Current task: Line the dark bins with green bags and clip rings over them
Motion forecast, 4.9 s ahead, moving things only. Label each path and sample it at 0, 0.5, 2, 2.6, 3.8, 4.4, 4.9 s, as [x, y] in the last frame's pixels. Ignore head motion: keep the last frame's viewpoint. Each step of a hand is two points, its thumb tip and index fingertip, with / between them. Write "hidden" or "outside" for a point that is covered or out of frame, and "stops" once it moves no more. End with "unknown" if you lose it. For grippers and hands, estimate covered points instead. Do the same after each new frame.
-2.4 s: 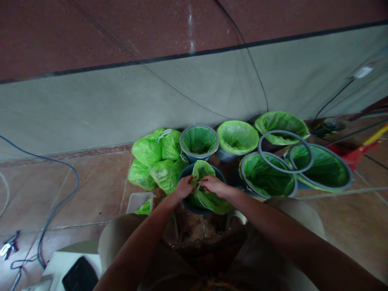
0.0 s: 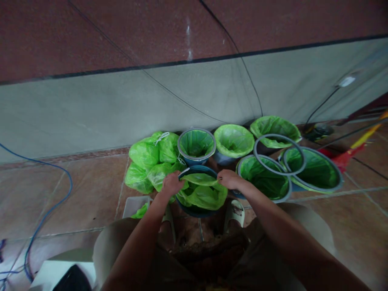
right hand: [220, 182]/[218, 184] [218, 178]/[216, 177] [206, 177]/[207, 180] [201, 178]/[199, 180] [210, 164]/[215, 172] [199, 166]/[199, 171] [201, 175]/[200, 177]

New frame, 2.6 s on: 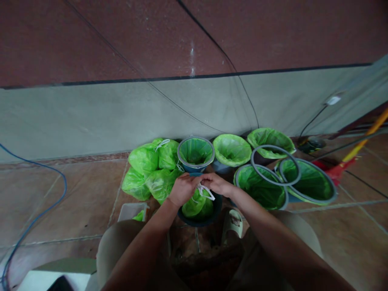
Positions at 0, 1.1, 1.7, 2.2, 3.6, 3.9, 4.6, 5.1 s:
filled green drawstring bag: [198, 205] [196, 199] [199, 200] [198, 201] [198, 201] [198, 201] [198, 205] [195, 195]
left hand: [197, 183]/[200, 183] [185, 175]/[184, 183] [205, 183]/[204, 184] [200, 179]/[198, 181] [188, 184]/[191, 185] [191, 193]/[193, 180] [196, 187]/[194, 191] [184, 169]/[186, 172]
right hand: [200, 186]/[198, 188] [209, 172]/[213, 180] [198, 173]/[198, 178] [200, 182]/[199, 184] [210, 181]/[209, 184] [210, 181]/[207, 180] [201, 196]/[197, 193] [200, 181]/[197, 178]

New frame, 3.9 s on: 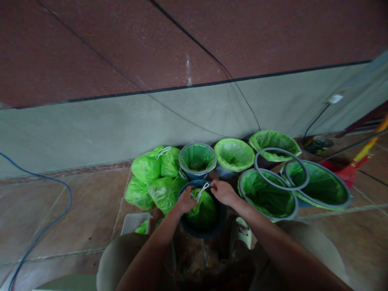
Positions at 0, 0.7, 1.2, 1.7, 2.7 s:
left hand: [195, 202]/[196, 188] [199, 195]/[197, 200] [186, 177]/[188, 180] [187, 201]/[187, 193] [203, 206]/[207, 207]
right hand: [214, 189]/[210, 187] [205, 205]/[201, 201] [203, 189]/[200, 187] [211, 207]/[209, 188] [203, 203]/[196, 192]

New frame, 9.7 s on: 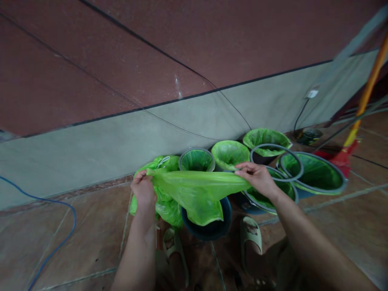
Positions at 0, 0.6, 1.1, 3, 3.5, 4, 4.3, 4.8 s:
empty green bin liner: [198, 192] [195, 186] [210, 198] [250, 200] [258, 197] [254, 188] [245, 189] [238, 181]
left hand: [152, 174]/[150, 174] [152, 177]/[153, 170] [174, 175]/[175, 176] [229, 212]/[230, 221] [236, 221]/[235, 213] [201, 196]/[202, 185] [196, 185]/[196, 176] [186, 174]/[185, 165]
right hand: [235, 171]/[235, 169] [240, 157]/[243, 159] [250, 156]/[252, 147] [258, 142]/[257, 147] [271, 141]/[269, 148] [294, 145]/[296, 152] [291, 146]/[292, 151] [291, 145]/[293, 152]

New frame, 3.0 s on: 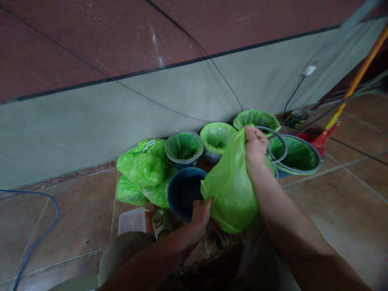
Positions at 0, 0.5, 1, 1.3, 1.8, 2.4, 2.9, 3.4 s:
empty green bin liner: [233, 186] [241, 183] [238, 174] [229, 176] [222, 168] [350, 92] [198, 201] [167, 223]
left hand: [212, 197]/[213, 204] [218, 206]/[218, 198] [184, 184]/[185, 172] [178, 173]/[180, 163] [167, 162]/[166, 152] [126, 142]/[129, 138] [103, 211]/[105, 204] [91, 242]/[88, 238]
right hand: [247, 125]/[245, 130] [260, 123]/[258, 132] [283, 129]/[284, 136] stops

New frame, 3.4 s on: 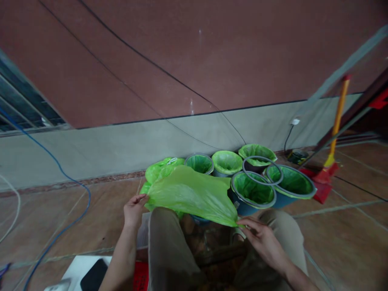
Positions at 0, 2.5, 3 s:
empty green bin liner: [192, 195] [186, 240] [187, 223]
left hand: [149, 197]/[145, 197] [146, 231]/[142, 229] [138, 219]/[132, 203]
right hand: [240, 228]/[235, 229] [215, 201]/[215, 200] [228, 194]/[223, 181]

